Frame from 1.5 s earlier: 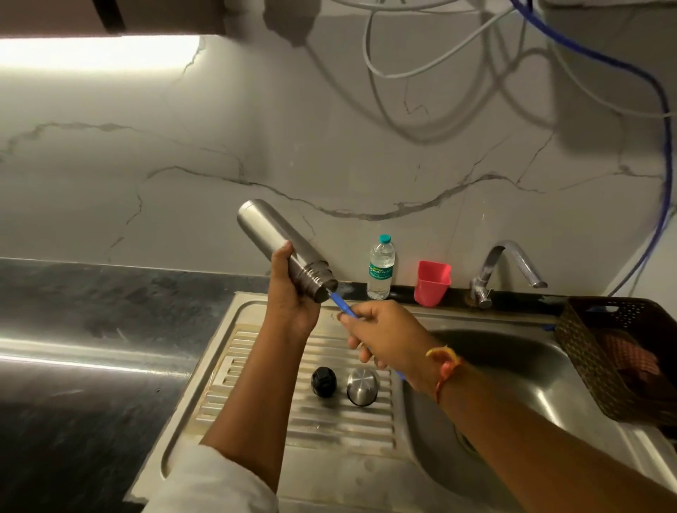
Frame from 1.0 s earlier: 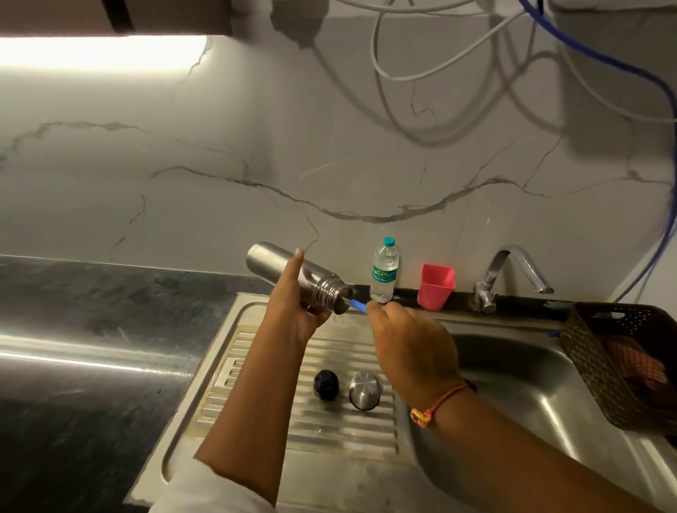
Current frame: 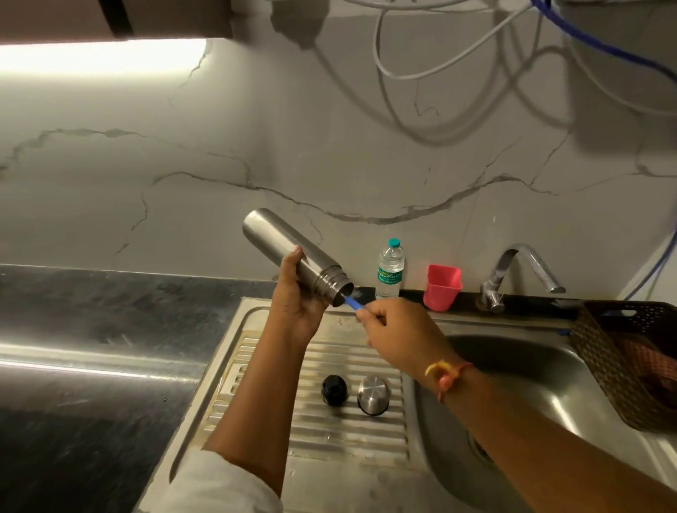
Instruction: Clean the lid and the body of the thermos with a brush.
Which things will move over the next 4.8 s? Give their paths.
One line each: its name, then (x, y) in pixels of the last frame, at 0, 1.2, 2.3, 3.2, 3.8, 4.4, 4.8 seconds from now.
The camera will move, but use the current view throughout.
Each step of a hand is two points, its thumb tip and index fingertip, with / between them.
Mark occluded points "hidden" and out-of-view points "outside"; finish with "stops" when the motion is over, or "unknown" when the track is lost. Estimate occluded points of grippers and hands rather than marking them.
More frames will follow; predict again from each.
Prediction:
stainless steel thermos body: (295, 254) (266, 269) (285, 281) (278, 271) (281, 283) (274, 327) (261, 343)
blue and white bottle brush: (344, 296) (338, 312) (343, 317) (337, 305) (359, 330) (420, 368) (470, 372)
left hand: (308, 249)/(314, 257) (270, 252)/(291, 254) (296, 263)/(303, 276) (280, 252)/(302, 259) (288, 268)/(302, 275) (285, 300)/(290, 313) (272, 313)/(277, 335)
right hand: (364, 310)/(361, 321) (357, 327)/(345, 342) (358, 322)/(359, 349) (355, 321)/(338, 339) (383, 342)/(373, 372) (446, 375)/(453, 405) (497, 378)/(506, 406)

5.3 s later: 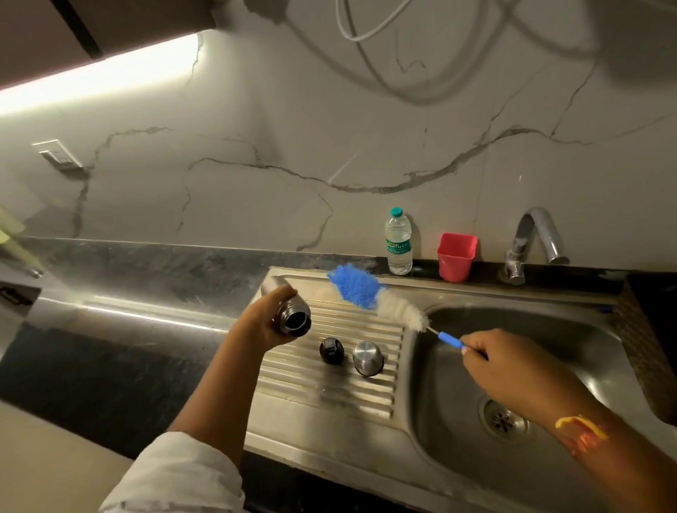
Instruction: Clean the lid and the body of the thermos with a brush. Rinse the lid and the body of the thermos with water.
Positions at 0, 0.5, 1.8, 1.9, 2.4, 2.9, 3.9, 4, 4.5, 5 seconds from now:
stainless steel thermos body: (285, 305) (276, 322) (282, 329) stops
blue and white bottle brush: (432, 330) (413, 336) (494, 257) (508, 233) (488, 197) (469, 204) (454, 197) stops
left hand: (299, 294)/(295, 307) (277, 323)/(267, 298) (413, 336)/(406, 306) (427, 335)/(418, 303) (437, 325)/(426, 295) (435, 320)/(424, 293) (428, 332)/(415, 302) (423, 332)/(410, 302) (360, 405)/(355, 359) (373, 388)/(360, 344)
right hand: (466, 347)/(469, 370) (441, 354)/(433, 358) (539, 271)/(535, 266) (548, 235)/(545, 228) (500, 173)/(502, 178) (466, 178)/(469, 183) (442, 188)/(442, 186) (433, 198)/(435, 192) (368, 373)/(364, 343) (361, 373)/(366, 346)

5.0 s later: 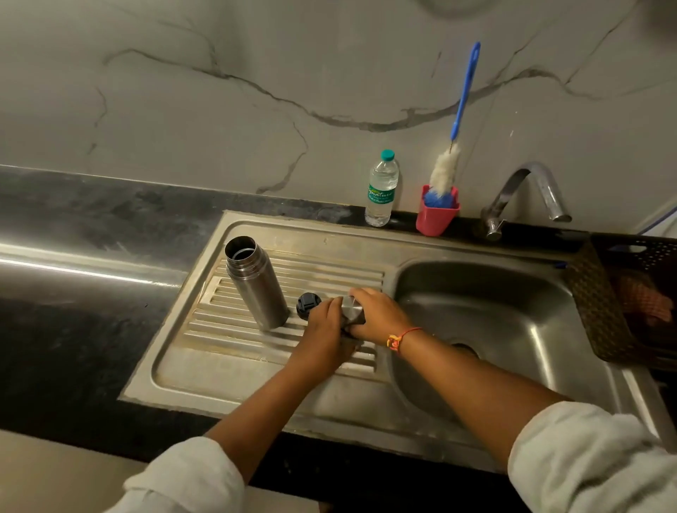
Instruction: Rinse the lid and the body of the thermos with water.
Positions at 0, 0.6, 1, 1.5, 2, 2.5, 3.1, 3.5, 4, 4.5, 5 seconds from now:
steel thermos cup lid: (352, 313) (458, 302) (477, 291) (493, 275) (512, 269) (510, 268) (509, 266) (510, 269) (517, 270) (515, 275) (529, 262)
left hand: (360, 344)/(345, 300) (478, 308)/(457, 300) (476, 276)/(476, 288) (492, 263)/(496, 270) (511, 259)/(513, 252) (508, 259)/(515, 264) (496, 261)/(518, 264) (497, 261)/(520, 266) (520, 257)/(522, 264) (499, 250)/(503, 254) (489, 238)/(488, 223)
right hand: (346, 330)/(349, 302) (476, 292)/(478, 289) (500, 248)/(513, 224) (505, 250)/(497, 235) (523, 259)/(496, 263) (509, 251)/(495, 270) (506, 279)/(502, 276) (510, 277)/(507, 267) (524, 255)/(514, 272) (520, 254)/(503, 265) (514, 277)/(531, 248)

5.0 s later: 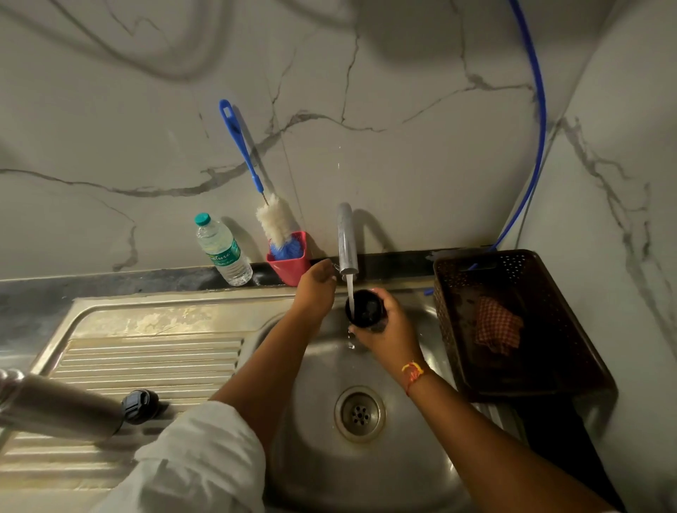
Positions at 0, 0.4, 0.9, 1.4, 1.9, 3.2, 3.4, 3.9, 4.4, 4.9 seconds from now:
steel thermos cup lid: (365, 309) (365, 326) (341, 369) (219, 406) (183, 417) (179, 424) stops
black thermos stopper: (140, 406) (140, 406) (140, 406) (140, 406) (140, 401) (328, 357) (334, 343) (355, 317) (345, 325) (354, 330)
left hand: (332, 285)/(334, 267) (336, 291)/(343, 271) (286, 396)/(292, 370) (154, 447)/(145, 420) (135, 420)/(135, 404) (322, 351)/(325, 359) (327, 336)/(333, 340) (369, 320)/(352, 309) (328, 310)/(331, 316) (337, 290)/(347, 273)
right hand: (347, 330)/(362, 294) (353, 346)/(371, 312) (336, 402)/(339, 369) (193, 441)/(209, 387) (166, 445)/(169, 399) (343, 305)/(359, 271) (343, 296)/(341, 264) (367, 302)/(345, 310) (339, 299)/(337, 307) (352, 315)/(347, 319)

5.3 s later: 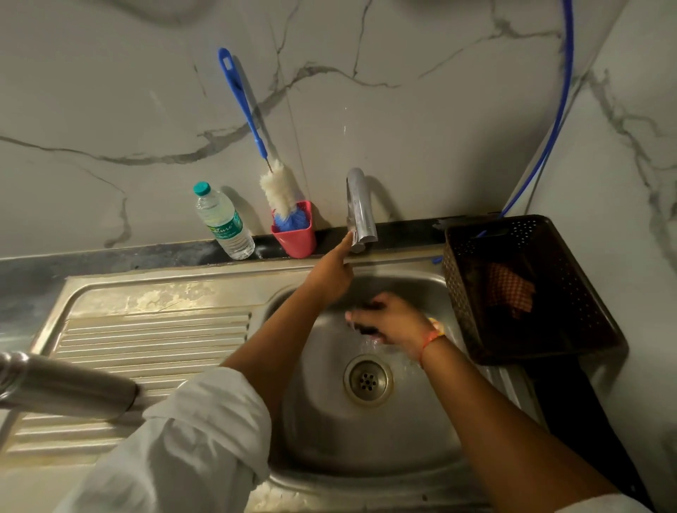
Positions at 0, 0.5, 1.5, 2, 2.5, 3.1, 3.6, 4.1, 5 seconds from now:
stainless steel thermos body: (60, 386) (60, 386) (59, 378) outside (315, 340) (357, 323) (382, 296) (350, 294) (357, 309)
black thermos stopper: (369, 319) (259, 329) (149, 374) (155, 374) stops
left hand: (346, 271)/(351, 239) (222, 347)/(217, 326) (99, 391)/(49, 389) (51, 371)/outside (312, 326)/(319, 340) (350, 304)/(368, 324) (374, 274)/(381, 289) (351, 279)/(330, 271) (320, 302)/(325, 301)
right hand: (353, 332)/(365, 319) (243, 354)/(254, 320) (153, 398)/(142, 359) (153, 358)/(172, 321) (340, 261)/(367, 236) (362, 275)/(357, 286) (395, 291)/(366, 289) (361, 274)/(352, 286) (338, 322)/(363, 291)

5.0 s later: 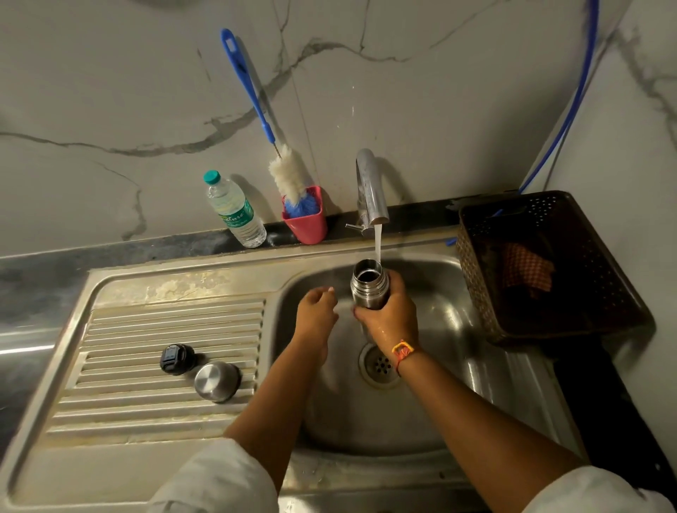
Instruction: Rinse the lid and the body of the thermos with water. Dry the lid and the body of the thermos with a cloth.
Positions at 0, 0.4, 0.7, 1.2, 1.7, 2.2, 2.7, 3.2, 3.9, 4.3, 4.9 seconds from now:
stainless steel thermos body: (370, 293) (367, 316) (360, 324) (385, 308) (308, 340) (207, 336) (281, 342) (350, 323) (369, 356) (345, 360) (303, 342)
red checkered cloth: (527, 268) (527, 268) (527, 268) (527, 268) (527, 268) (527, 268) (527, 268) (527, 268) (520, 266) (537, 256) (394, 311)
left hand: (333, 287)/(338, 286) (353, 239)/(353, 228) (368, 238)/(371, 221) (395, 261)/(400, 274) (317, 375)/(289, 315) (233, 358)/(191, 295) (269, 372)/(228, 309) (355, 349)/(311, 302) (381, 365)/(328, 326) (353, 362)/(298, 340) (247, 367)/(264, 360)
right hand: (352, 306)/(376, 274) (357, 294)/(376, 281) (370, 287)/(374, 301) (387, 293)/(365, 316) (333, 327)/(314, 346) (323, 370)/(336, 338) (322, 381)/(321, 333) (396, 331)/(386, 285) (519, 267)/(529, 262) (572, 224)/(563, 239) (428, 291)/(403, 281)

